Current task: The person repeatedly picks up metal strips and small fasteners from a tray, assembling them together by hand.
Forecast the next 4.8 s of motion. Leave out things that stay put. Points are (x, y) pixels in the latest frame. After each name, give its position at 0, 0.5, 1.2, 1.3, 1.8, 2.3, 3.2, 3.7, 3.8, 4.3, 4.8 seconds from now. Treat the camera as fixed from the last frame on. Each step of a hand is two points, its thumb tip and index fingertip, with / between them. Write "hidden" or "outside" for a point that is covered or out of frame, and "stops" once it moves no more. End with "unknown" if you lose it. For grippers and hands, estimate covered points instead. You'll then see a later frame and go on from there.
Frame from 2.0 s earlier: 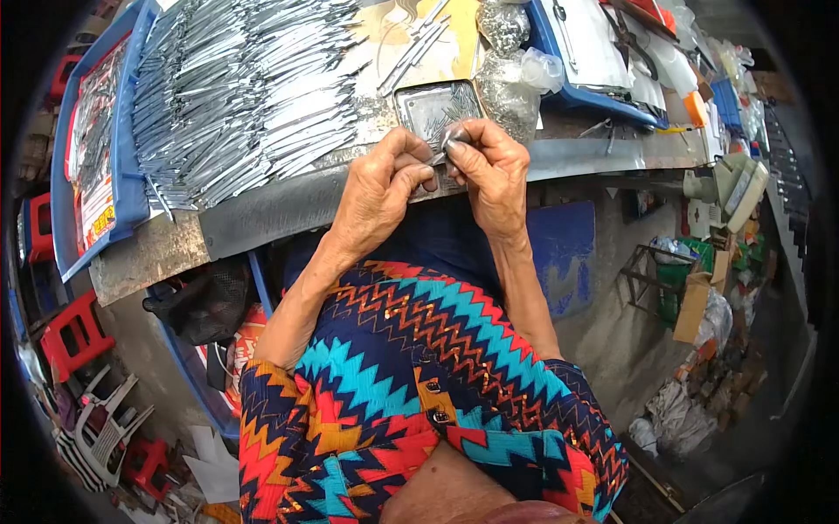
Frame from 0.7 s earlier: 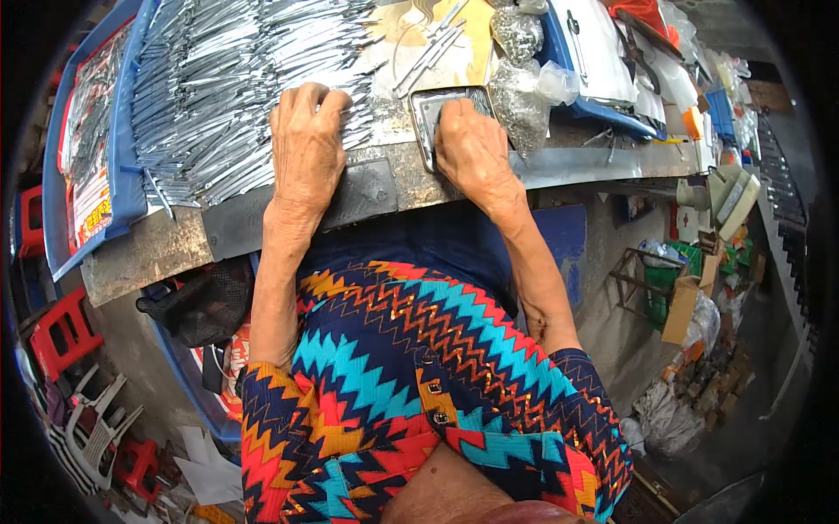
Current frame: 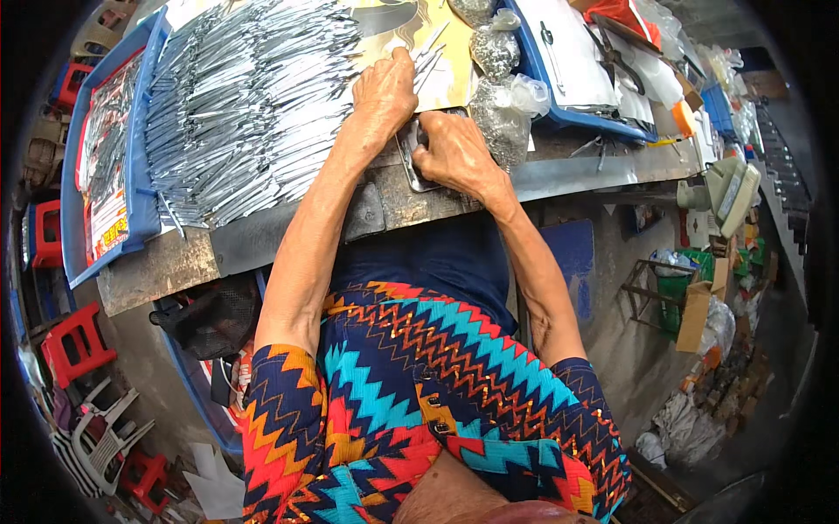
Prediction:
silver metal strip: (406, 89) (412, 83) (426, 144) (426, 145) (430, 157) (433, 181) hidden hidden hidden hidden hidden
silver metal strip: hidden hidden (402, 95) (402, 95) (402, 95) (402, 95) (402, 95) (395, 94) (393, 93) (383, 92) (414, 168)
left hand: (402, 82)/(396, 71) (410, 102)/(413, 91) (417, 159)/(417, 153) (417, 160)/(417, 153) (415, 168)/(418, 163) (415, 190)/(419, 182) (340, 124)/(354, 106) (403, 89)/(405, 80) (401, 88)/(400, 78) (386, 102)/(393, 91) (420, 173)/(420, 163)
right hand: (424, 146)/(434, 139) (436, 130)/(438, 127) (447, 124)/(443, 118) (448, 126)/(441, 119) (450, 136)/(445, 135) (449, 173)/(446, 170) (416, 157)/(419, 141) (435, 142)/(446, 133) (441, 137)/(447, 132) (441, 134)/(436, 127) (447, 119)/(440, 114)

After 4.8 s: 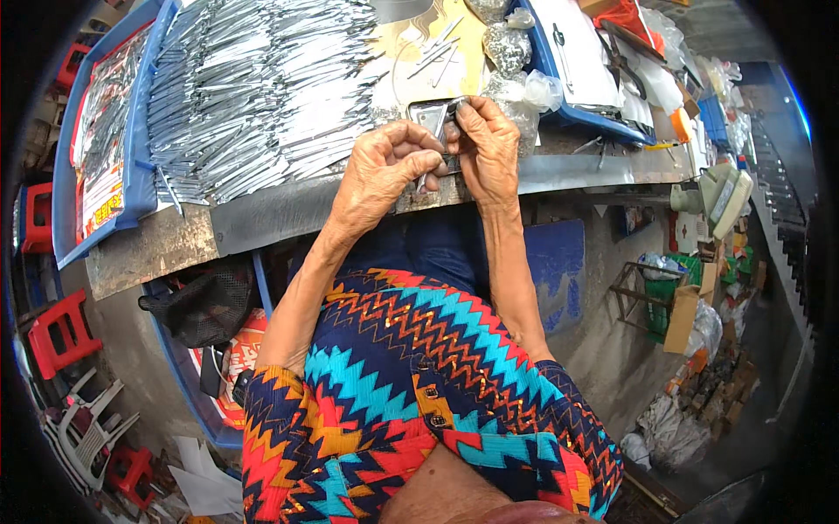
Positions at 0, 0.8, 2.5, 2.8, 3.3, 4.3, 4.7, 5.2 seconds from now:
silver metal strip: (430, 59) (430, 59) (430, 59) (430, 59) (420, 77) (396, 126) (406, 145) (415, 138)
left hand: (437, 156)/(435, 146) (426, 159)/(434, 146) (317, 99)/(323, 82) (382, 67)/(385, 60) (436, 64)/(438, 57) (412, 135)/(410, 121) (389, 129)/(403, 116) (406, 144)/(414, 132)
right hand: (464, 106)/(456, 102) (473, 114)/(464, 106) (445, 132)/(453, 128) (438, 134)/(441, 129) (449, 130)/(452, 124) (464, 123)/(469, 109) (444, 122)/(445, 107) (444, 116)/(439, 113)

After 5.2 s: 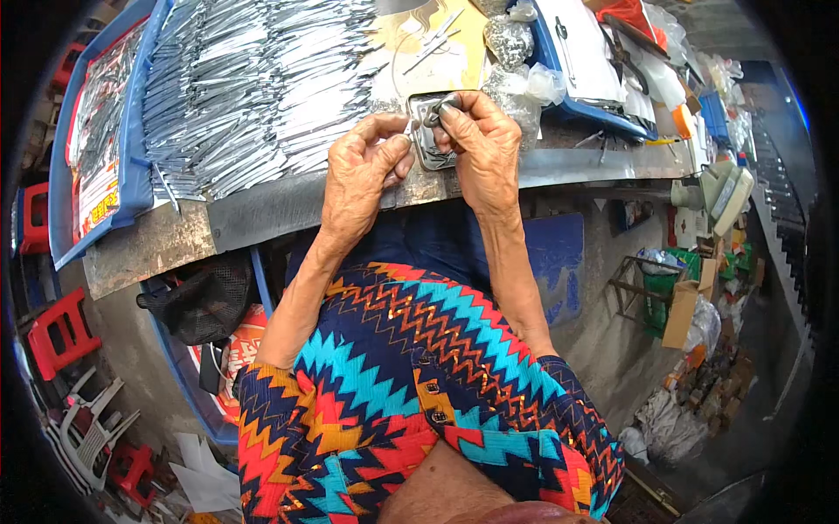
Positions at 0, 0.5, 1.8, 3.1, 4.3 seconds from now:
silver metal strip: hidden hidden (424, 55) (437, 79) (439, 138)
left hand: (406, 137)/(414, 125) (411, 146)/(413, 147) (321, 97)/(330, 85) (424, 100)/(435, 75) (425, 150)/(429, 151)
right hand: (445, 109)/(439, 105) (439, 119)/(430, 118) (453, 124)/(459, 125) (451, 127)/(457, 116) (460, 118)/(452, 120)

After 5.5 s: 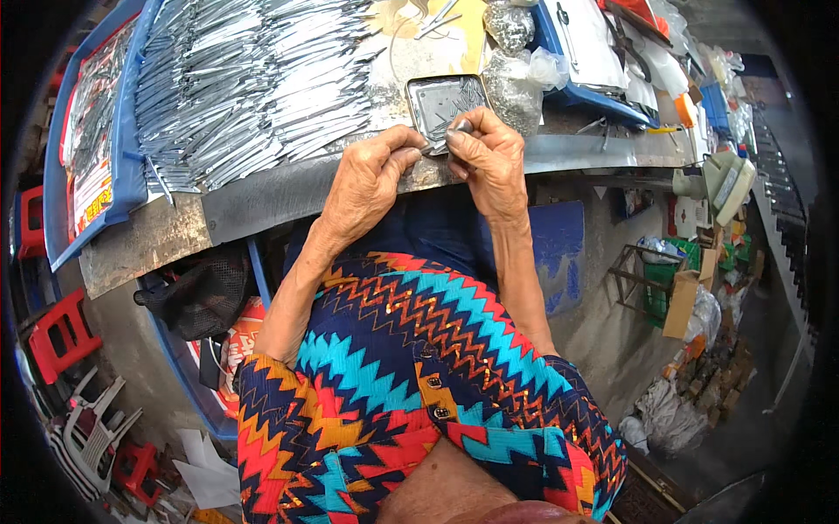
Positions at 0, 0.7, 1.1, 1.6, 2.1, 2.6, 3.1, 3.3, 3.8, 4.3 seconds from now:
silver metal strip: hidden hidden hidden hidden hidden hidden (433, 51) (437, 84) (426, 110) (445, 123)
left hand: (414, 153)/(420, 147) (310, 78)/(321, 62) (451, 53)/(462, 47) (462, 58)/(476, 53) (466, 57)/(475, 50) (446, 43)/(449, 31) (415, 56)/(414, 49) (413, 87)/(422, 78) (432, 124)/(432, 111) (434, 140)/(433, 141)
right hand: (452, 132)/(457, 135) (447, 123)/(447, 111) (443, 113)/(455, 109) (466, 125)/(471, 121) (478, 131)/(487, 128) (488, 122)/(488, 111) (486, 96)/(476, 94) (486, 87)/(478, 81) (447, 118)/(446, 102) (470, 104)/(460, 102)

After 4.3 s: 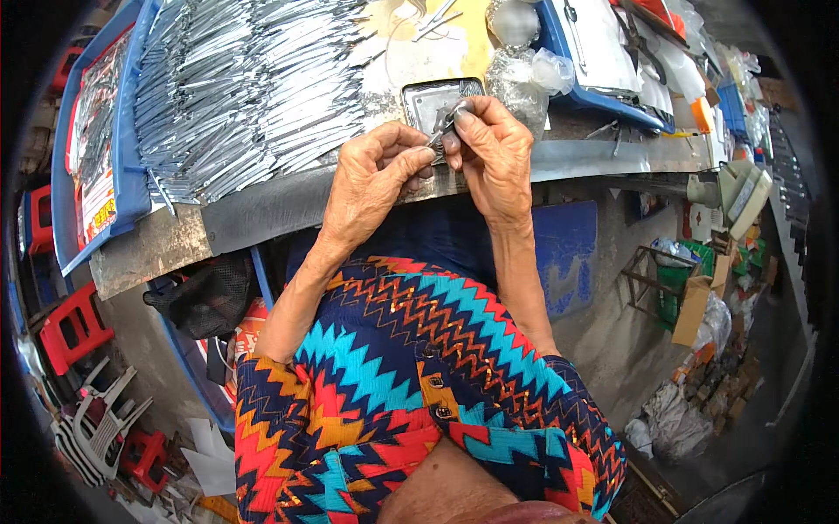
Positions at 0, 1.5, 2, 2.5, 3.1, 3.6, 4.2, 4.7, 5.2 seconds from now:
silver metal strip: (439, 134) (446, 165) (438, 160) hidden hidden hidden hidden hidden hidden
silver metal strip: hidden hidden hidden (429, 28) (429, 28) (433, 39) (440, 57) (416, 116) (438, 125)
left hand: (428, 152)/(428, 153) (430, 173)/(428, 168) (425, 170)/(423, 164) (294, 89)/(303, 73) (393, 52)/(399, 39) (426, 35)/(421, 27) (420, 87)/(432, 70) (411, 123)/(422, 125) (426, 135)/(432, 150)
right hand: (465, 114)/(455, 111) (460, 160)/(462, 161) (453, 155)/(458, 156) (458, 114)/(462, 107) (451, 131)/(454, 114) (457, 109)/(466, 103) (460, 104)/(463, 87) (451, 109)/(452, 96) (462, 106)/(455, 97)

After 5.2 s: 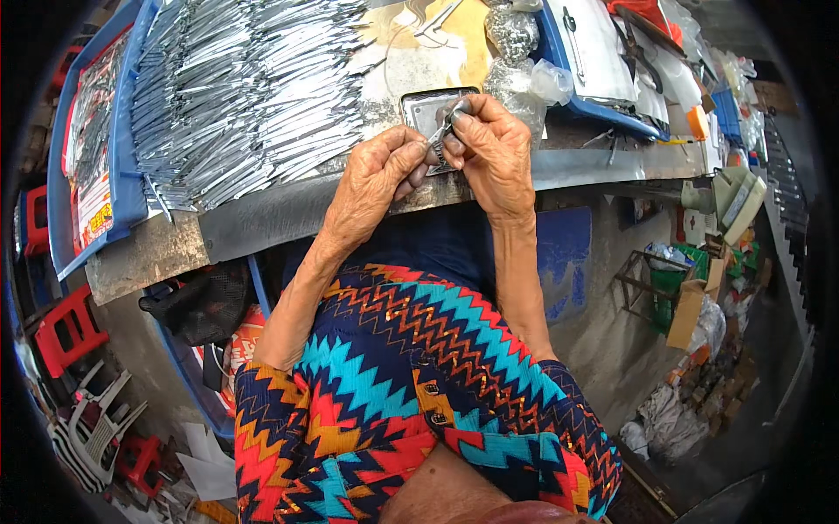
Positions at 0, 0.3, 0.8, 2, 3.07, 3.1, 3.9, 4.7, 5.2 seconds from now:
silver metal strip: (444, 14) (444, 14) (444, 14) (444, 14) (444, 14) (444, 14) hidden hidden (415, 42)
left hand: (424, 146)/(430, 161) (423, 145)/(430, 161) (424, 145)/(431, 166) (428, 160)/(423, 177) (310, 105)/(317, 94) (311, 106)/(320, 95) (436, 15)/(436, 6) (420, 66)/(428, 61) (419, 37)/(420, 31)
right hand: (461, 117)/(454, 107) (464, 120)/(457, 111) (463, 118)/(452, 117) (462, 144)/(462, 147) (460, 122)/(463, 116) (461, 124)/(462, 116) (459, 117)/(471, 110) (466, 121)/(460, 108) (471, 106)/(463, 110)

